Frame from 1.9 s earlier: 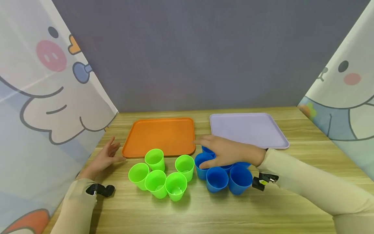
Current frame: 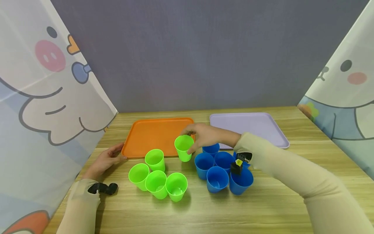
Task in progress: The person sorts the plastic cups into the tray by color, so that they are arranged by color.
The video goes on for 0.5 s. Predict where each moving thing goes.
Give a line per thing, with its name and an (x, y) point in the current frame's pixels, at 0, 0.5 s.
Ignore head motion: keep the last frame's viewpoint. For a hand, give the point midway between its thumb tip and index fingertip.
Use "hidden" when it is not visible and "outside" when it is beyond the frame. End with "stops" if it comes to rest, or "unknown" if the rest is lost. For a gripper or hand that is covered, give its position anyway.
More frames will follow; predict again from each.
green plastic cup: (184, 148) (184, 131)
right hand: (183, 146) (183, 128)

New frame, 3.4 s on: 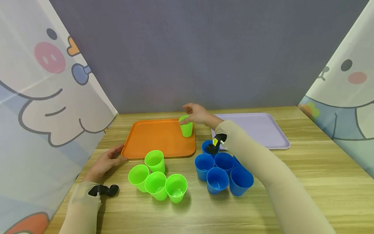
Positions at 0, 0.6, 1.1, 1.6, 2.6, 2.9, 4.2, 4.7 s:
green plastic cup: (176, 187) (176, 187) (176, 187) (176, 187) (177, 188) (177, 188) (172, 141) (167, 132)
right hand: (180, 115) (175, 133) (174, 155) (173, 178) (174, 191) (175, 192) (170, 139) (164, 129)

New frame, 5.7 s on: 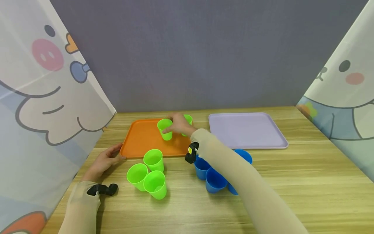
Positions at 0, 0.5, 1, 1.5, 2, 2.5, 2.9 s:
right hand: (161, 125) (162, 125) (162, 125) (161, 122) (154, 137) (151, 154) (150, 160)

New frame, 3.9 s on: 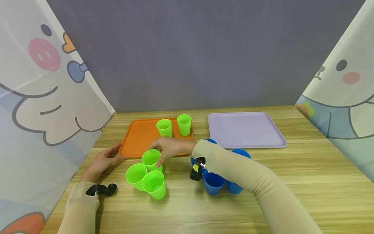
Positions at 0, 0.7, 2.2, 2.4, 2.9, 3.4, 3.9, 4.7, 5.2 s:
green plastic cup: (152, 160) (148, 153) (142, 138) stops
right hand: (149, 161) (144, 151) (137, 136) (137, 137) (136, 137) (136, 135) (141, 129) (145, 144) (147, 160)

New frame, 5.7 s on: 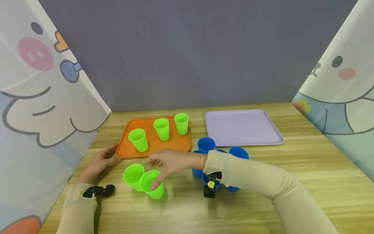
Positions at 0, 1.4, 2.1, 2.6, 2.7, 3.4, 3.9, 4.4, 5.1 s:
green plastic cup: (152, 184) (152, 184) (155, 162) (155, 148) (155, 146) (158, 142) stops
right hand: (145, 180) (148, 187) (151, 163) (151, 148) (151, 146) (153, 140) (154, 140) (155, 137) (153, 144)

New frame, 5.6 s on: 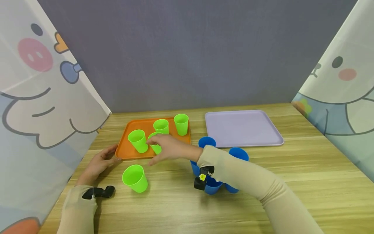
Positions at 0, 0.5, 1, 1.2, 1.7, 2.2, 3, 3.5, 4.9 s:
green plastic cup: (135, 178) (135, 178) (135, 178) (135, 178) (134, 180) (136, 177) (156, 162) (170, 149) (179, 141)
right hand: (144, 156) (136, 170) (132, 177) (132, 179) (129, 180) (131, 179) (155, 164) (169, 150) (178, 139)

